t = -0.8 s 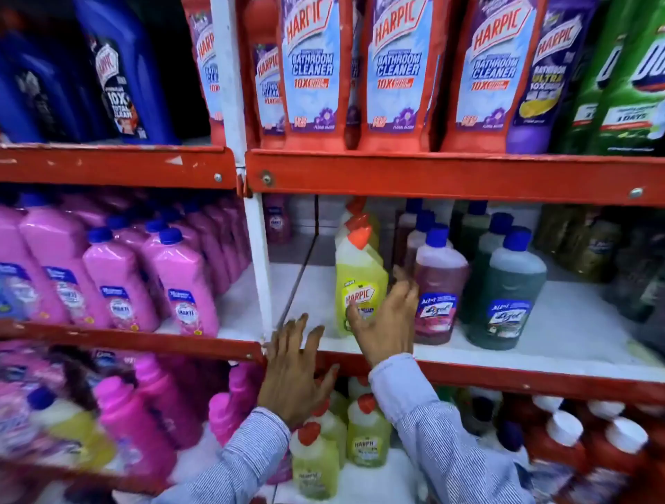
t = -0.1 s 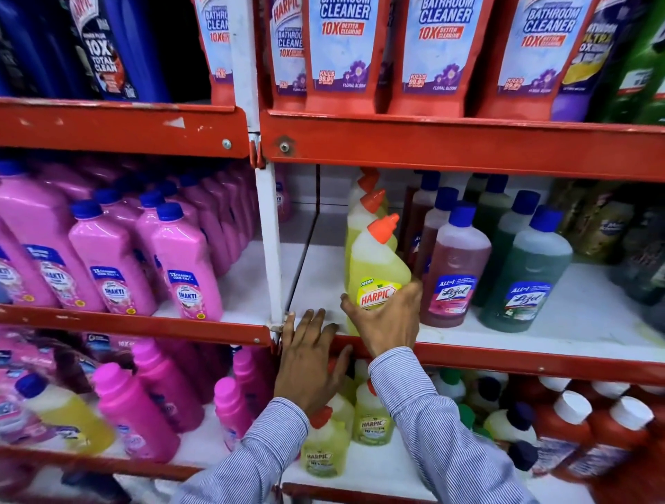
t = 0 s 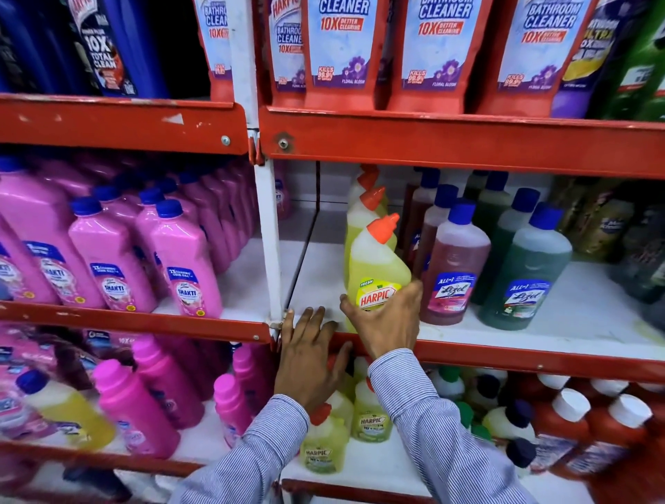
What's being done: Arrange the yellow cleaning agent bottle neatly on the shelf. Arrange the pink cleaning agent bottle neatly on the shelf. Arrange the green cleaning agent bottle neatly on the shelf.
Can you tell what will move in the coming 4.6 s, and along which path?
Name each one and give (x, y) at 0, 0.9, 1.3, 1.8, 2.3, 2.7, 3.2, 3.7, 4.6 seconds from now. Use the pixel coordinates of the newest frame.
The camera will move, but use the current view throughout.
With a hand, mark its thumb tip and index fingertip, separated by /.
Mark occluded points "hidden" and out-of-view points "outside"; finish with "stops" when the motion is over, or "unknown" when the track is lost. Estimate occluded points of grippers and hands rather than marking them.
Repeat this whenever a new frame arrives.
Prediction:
pink Lizol bottle with blue cap: (455, 267) (456, 264) (458, 277) (463, 283) stops
green Lizol bottle with blue cap: (526, 271) (526, 271) (526, 271) (526, 271) (529, 271) (541, 288) (549, 290) stops
left hand: (345, 347)/(331, 331) (348, 342)/(336, 329) (348, 342)/(334, 328) (346, 342)/(332, 327) (346, 343)/(331, 329) (346, 343)/(331, 329) (353, 343)/(334, 323) (372, 327)/(356, 305) (373, 330)/(362, 328)
right hand: (341, 298)/(399, 283) (415, 288)/(469, 283) (420, 306)/(475, 297) (484, 308)/(532, 297) (489, 295)/(547, 287) (499, 311)/(566, 300) (442, 323)/(454, 296) (389, 339)/(394, 304) (470, 344)/(481, 326)

